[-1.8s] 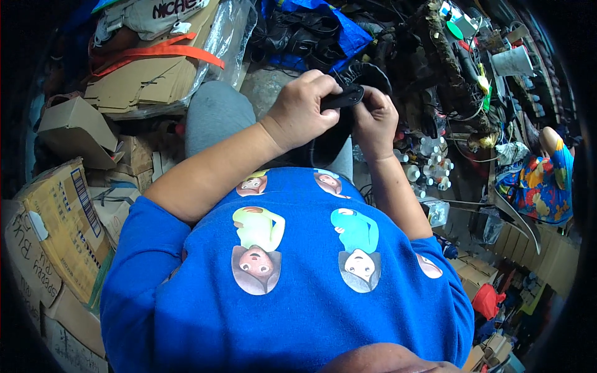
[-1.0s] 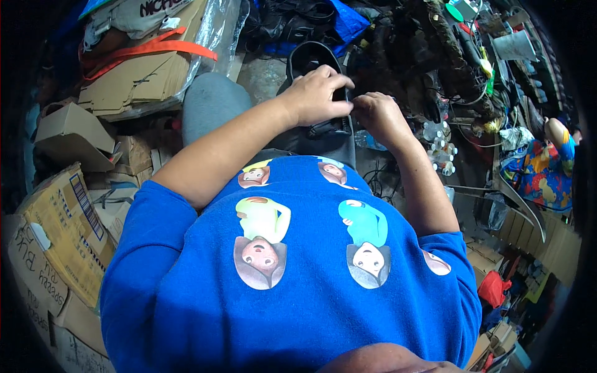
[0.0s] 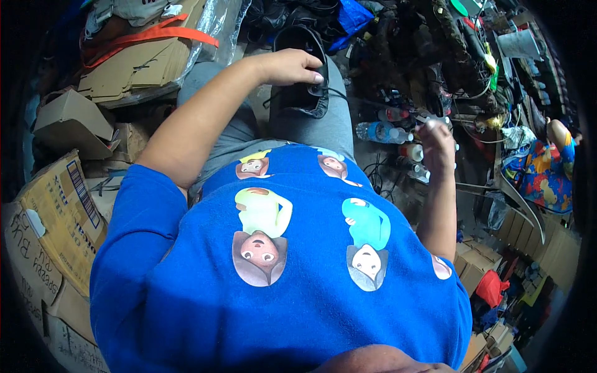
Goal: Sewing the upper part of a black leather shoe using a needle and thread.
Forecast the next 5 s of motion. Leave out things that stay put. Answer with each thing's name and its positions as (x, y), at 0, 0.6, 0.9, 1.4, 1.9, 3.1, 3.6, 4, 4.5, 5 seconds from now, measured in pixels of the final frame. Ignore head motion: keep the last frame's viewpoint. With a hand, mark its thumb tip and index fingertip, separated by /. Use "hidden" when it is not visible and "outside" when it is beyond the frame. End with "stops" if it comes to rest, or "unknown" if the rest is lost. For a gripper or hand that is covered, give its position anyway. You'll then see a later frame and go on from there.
black leather shoe: (301, 75) (290, 75) (294, 70) (288, 78) (285, 66) (305, 64) (307, 66) (308, 65) (318, 73) (321, 72)
sewing needle with thread: (422, 119) hidden hidden hidden hidden (439, 103) (330, 84) (331, 86) (348, 88) (349, 89)
left hand: (322, 84)/(316, 81) (309, 80)/(301, 72) (311, 67)/(307, 66) (310, 70)/(307, 73) (302, 46)/(295, 56) (309, 79)/(302, 53) (312, 83)/(307, 73) (312, 83)/(310, 74) (332, 80)/(342, 77) (333, 81)/(344, 78)
right hand: (429, 124)/(424, 125) (416, 143)/(413, 145) (378, 103)/(376, 92) (368, 51)/(374, 21) (374, 28)/(353, 33) (460, 101)/(458, 99) (345, 94)/(339, 85) (344, 92)/(336, 83) (349, 90)/(344, 86) (352, 91)/(347, 86)

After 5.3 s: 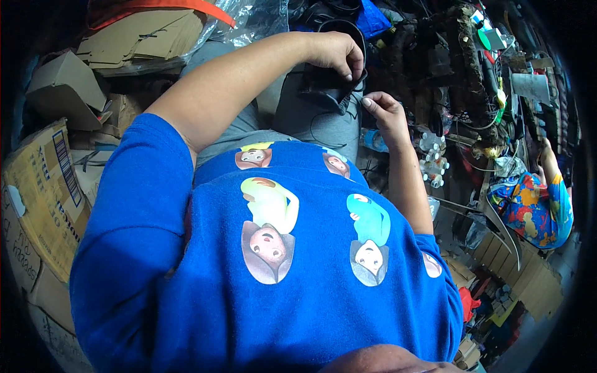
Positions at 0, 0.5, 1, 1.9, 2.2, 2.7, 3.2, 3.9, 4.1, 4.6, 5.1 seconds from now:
black leather shoe: (332, 71) (334, 61) (333, 63) (330, 61) (324, 62) (336, 65) (336, 66) (338, 62) (331, 59) (328, 59) (335, 61)
sewing needle with thread: (345, 87) (319, 74) (289, 63) hidden hidden (347, 80) (346, 81) (355, 84) (361, 85) (358, 84) (355, 82)
left hand: (347, 80)/(355, 79) (330, 79)/(336, 70) (279, 60)/(282, 54) outside (314, 46)/(330, 41) (333, 74)/(340, 72) (333, 75)/(339, 73) (356, 78)/(350, 68) (352, 73)/(346, 55) (342, 75)/(335, 73) (341, 83)/(342, 78)
right hand: (362, 100)/(362, 100) (330, 92)/(347, 53) (338, 89)/(350, 57) (330, 91)/(337, 59) (334, 74)/(343, 60) (364, 92)/(360, 61) (364, 91)/(361, 61) (356, 88)/(357, 85) (373, 92)/(373, 92) (404, 118)/(401, 119) (364, 94)/(361, 82)

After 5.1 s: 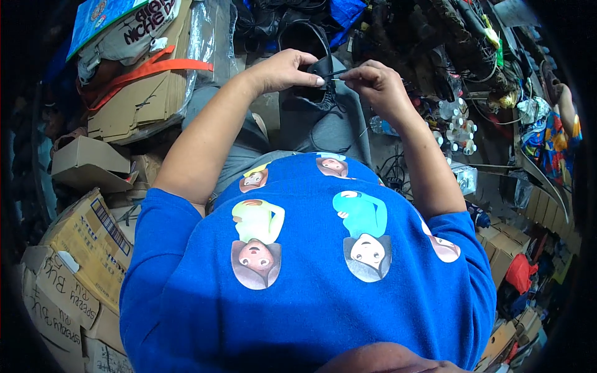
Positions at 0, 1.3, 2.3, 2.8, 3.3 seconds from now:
black leather shoe: (311, 67) (327, 70) (313, 63) (309, 66) (299, 71)
sewing needle with thread: (338, 79) hidden hidden (305, 83) hidden
left hand: (323, 86)/(326, 79) (337, 81)/(346, 73) (330, 84)/(329, 73) (292, 83)/(292, 78) (253, 39)/(255, 39)
right hand: (352, 87)/(344, 77) (357, 87)/(352, 83) (337, 95)/(337, 49) (334, 91)/(326, 51) (322, 90)/(312, 51)

